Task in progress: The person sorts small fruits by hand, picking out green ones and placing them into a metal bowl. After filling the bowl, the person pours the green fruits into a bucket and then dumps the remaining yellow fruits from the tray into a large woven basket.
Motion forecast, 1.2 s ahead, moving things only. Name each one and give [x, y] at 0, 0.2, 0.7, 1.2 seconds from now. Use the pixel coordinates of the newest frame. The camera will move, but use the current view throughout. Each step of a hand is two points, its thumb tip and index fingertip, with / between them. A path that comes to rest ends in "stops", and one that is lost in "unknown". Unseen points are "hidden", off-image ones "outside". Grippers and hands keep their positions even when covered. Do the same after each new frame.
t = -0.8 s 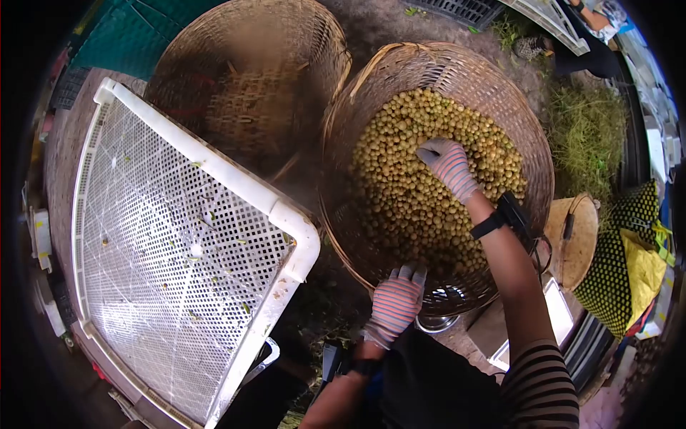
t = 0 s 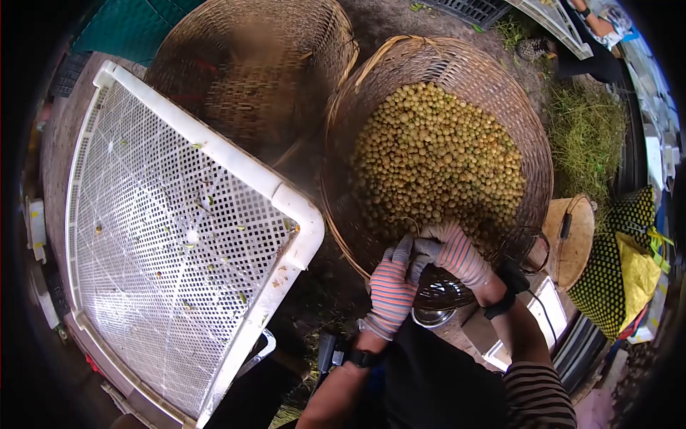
small fruit stem: hidden hidden [423, 167] [447, 256]
left hand: [421, 259]/[409, 230] [414, 259]/[411, 237] [417, 259]/[416, 237] [435, 286]/[428, 255]
right hand: [417, 241]/[420, 250] [420, 220]/[424, 229] [424, 167]/[424, 171] [452, 263]/[448, 271]

